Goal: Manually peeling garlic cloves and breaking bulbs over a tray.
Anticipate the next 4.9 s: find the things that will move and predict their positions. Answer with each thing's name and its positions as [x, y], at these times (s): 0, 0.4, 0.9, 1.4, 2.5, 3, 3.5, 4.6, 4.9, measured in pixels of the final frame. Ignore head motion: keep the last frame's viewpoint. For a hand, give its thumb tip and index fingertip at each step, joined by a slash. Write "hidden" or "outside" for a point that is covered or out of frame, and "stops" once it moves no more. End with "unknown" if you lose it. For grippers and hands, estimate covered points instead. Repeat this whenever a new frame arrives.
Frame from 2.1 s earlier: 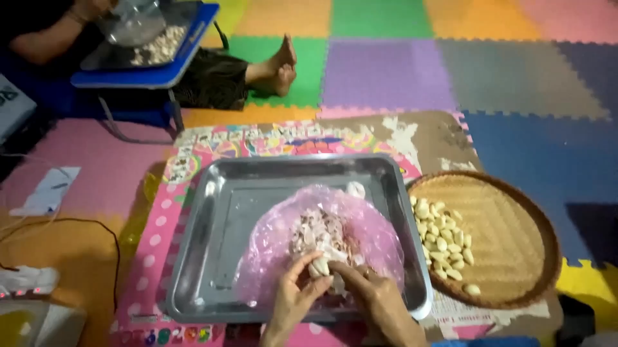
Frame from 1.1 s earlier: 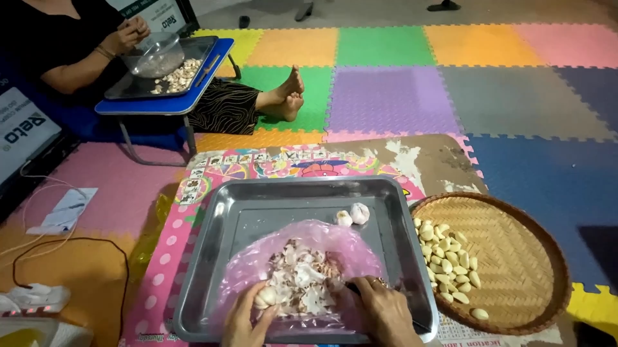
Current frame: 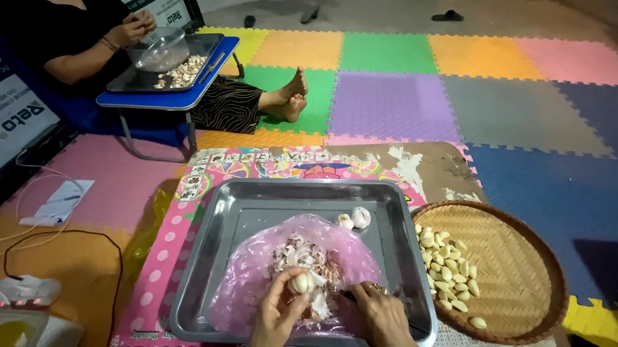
garlic bulb: [300, 283] [293, 281] [284, 280] [286, 281] [290, 280] [282, 289] [327, 279] [388, 275] [388, 275]
small black-handled knife: [348, 295] [348, 296] [346, 297] [348, 297] [346, 295] [358, 287] [405, 292] [463, 326] [445, 321]
pink plastic bag of garlic peels: [297, 273] [297, 273] [297, 273] [297, 273] [297, 273] [288, 272] [283, 265] stops
left hand: [307, 299]/[305, 273] [288, 284]/[294, 269] [291, 290]/[290, 266] [278, 285]/[287, 262] [295, 295]/[291, 269] [290, 302]/[286, 277] [337, 295]/[333, 261] [375, 231]/[365, 228] [355, 230]/[353, 212]
right hand: [339, 303]/[350, 287] [355, 319]/[347, 287] [341, 306]/[346, 290] [340, 304]/[345, 288] [338, 305]/[342, 289] [356, 292]/[354, 276] [394, 286]/[395, 266] [448, 324]/[442, 298] [434, 321]/[426, 297]

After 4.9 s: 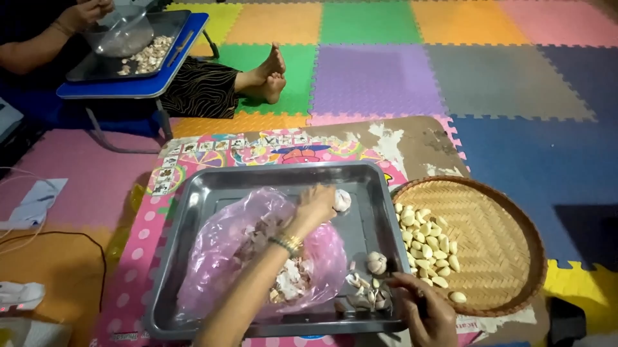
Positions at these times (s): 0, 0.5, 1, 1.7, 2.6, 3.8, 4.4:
garlic bulb: hidden [317, 174] [258, 263] [256, 276] [245, 268] stops
small black-handled knife: [417, 300] [369, 296] [324, 289] [278, 300] [265, 276] [265, 282] [269, 282]
left hand: [332, 215]/[329, 197] [325, 186]/[322, 159] [259, 287]/[260, 242] [263, 297]/[253, 259] [236, 279]/[244, 245] [244, 284]/[244, 254] [246, 287]/[240, 253]
right hand: [407, 301]/[398, 278] [360, 300]/[348, 278] [311, 296]/[311, 270] [278, 291]/[261, 270] [269, 289]/[258, 261] [272, 292]/[259, 265] [278, 297]/[263, 266]

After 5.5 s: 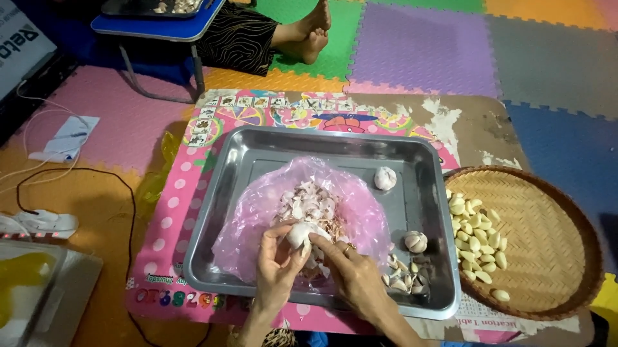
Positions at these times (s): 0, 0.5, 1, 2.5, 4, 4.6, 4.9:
small black-handled knife: hidden hidden [333, 236] hidden hidden [328, 247] [326, 249]
left hand: [305, 254]/[291, 229] [304, 258]/[292, 230] [301, 248]/[295, 217] [305, 250]/[297, 226] [308, 253]/[297, 224] [312, 252]/[304, 222] [315, 253]/[300, 220]
right hand: [329, 264]/[314, 235] [330, 259]/[317, 231] [340, 255]/[328, 224] [329, 261]/[315, 234] [339, 253]/[329, 227] [338, 266]/[324, 231] [333, 266]/[320, 233]

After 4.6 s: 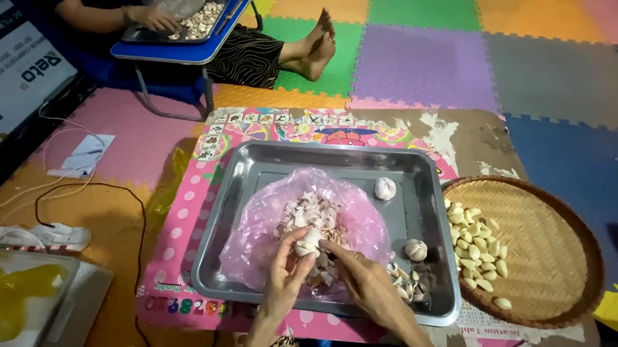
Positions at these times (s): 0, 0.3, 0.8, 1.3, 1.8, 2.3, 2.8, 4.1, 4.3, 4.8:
right hand: [341, 275]/[327, 239] [336, 274]/[323, 242] [335, 270]/[320, 242] [333, 262]/[321, 239] [329, 259]/[316, 238] [342, 249]/[332, 224] [337, 272]/[324, 240] [331, 264]/[320, 238] stops

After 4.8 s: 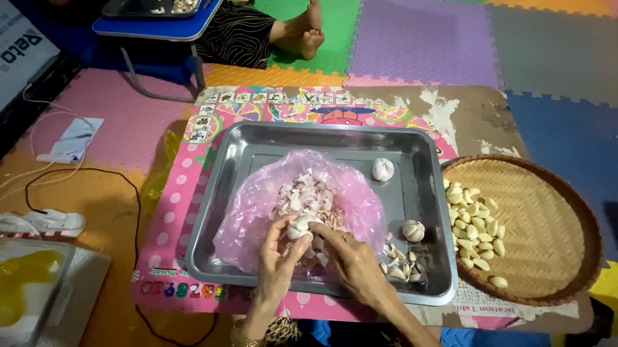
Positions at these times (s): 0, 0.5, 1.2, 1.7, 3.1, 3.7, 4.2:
right hand: [327, 250]/[315, 224] [327, 250]/[313, 223] [324, 246]/[313, 218] [335, 239]/[325, 207] [335, 243]/[322, 216] stops

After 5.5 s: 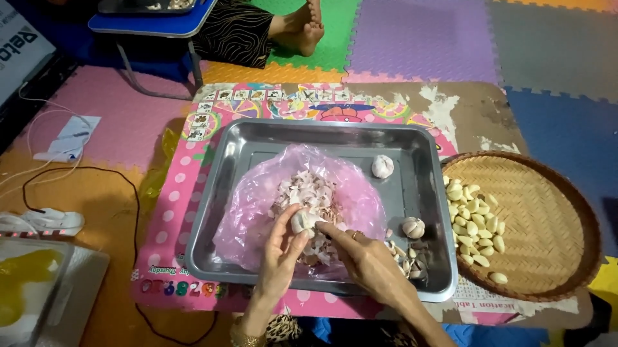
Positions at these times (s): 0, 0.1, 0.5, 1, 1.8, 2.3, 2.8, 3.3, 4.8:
left hand: [307, 236]/[297, 203] [308, 237]/[301, 207] [308, 237]/[299, 207] [309, 238]/[297, 211] [303, 238]/[296, 208] [295, 231]/[295, 205] [298, 236]/[293, 205] [302, 238]/[293, 211] [309, 245]/[297, 211]
right hand: [337, 253]/[324, 221] [339, 255]/[323, 220] [334, 250]/[321, 220] [328, 247]/[319, 215] [347, 235]/[332, 207] [331, 250]/[322, 220] [331, 250]/[320, 219] [329, 251]/[318, 220] [332, 250]/[318, 223]

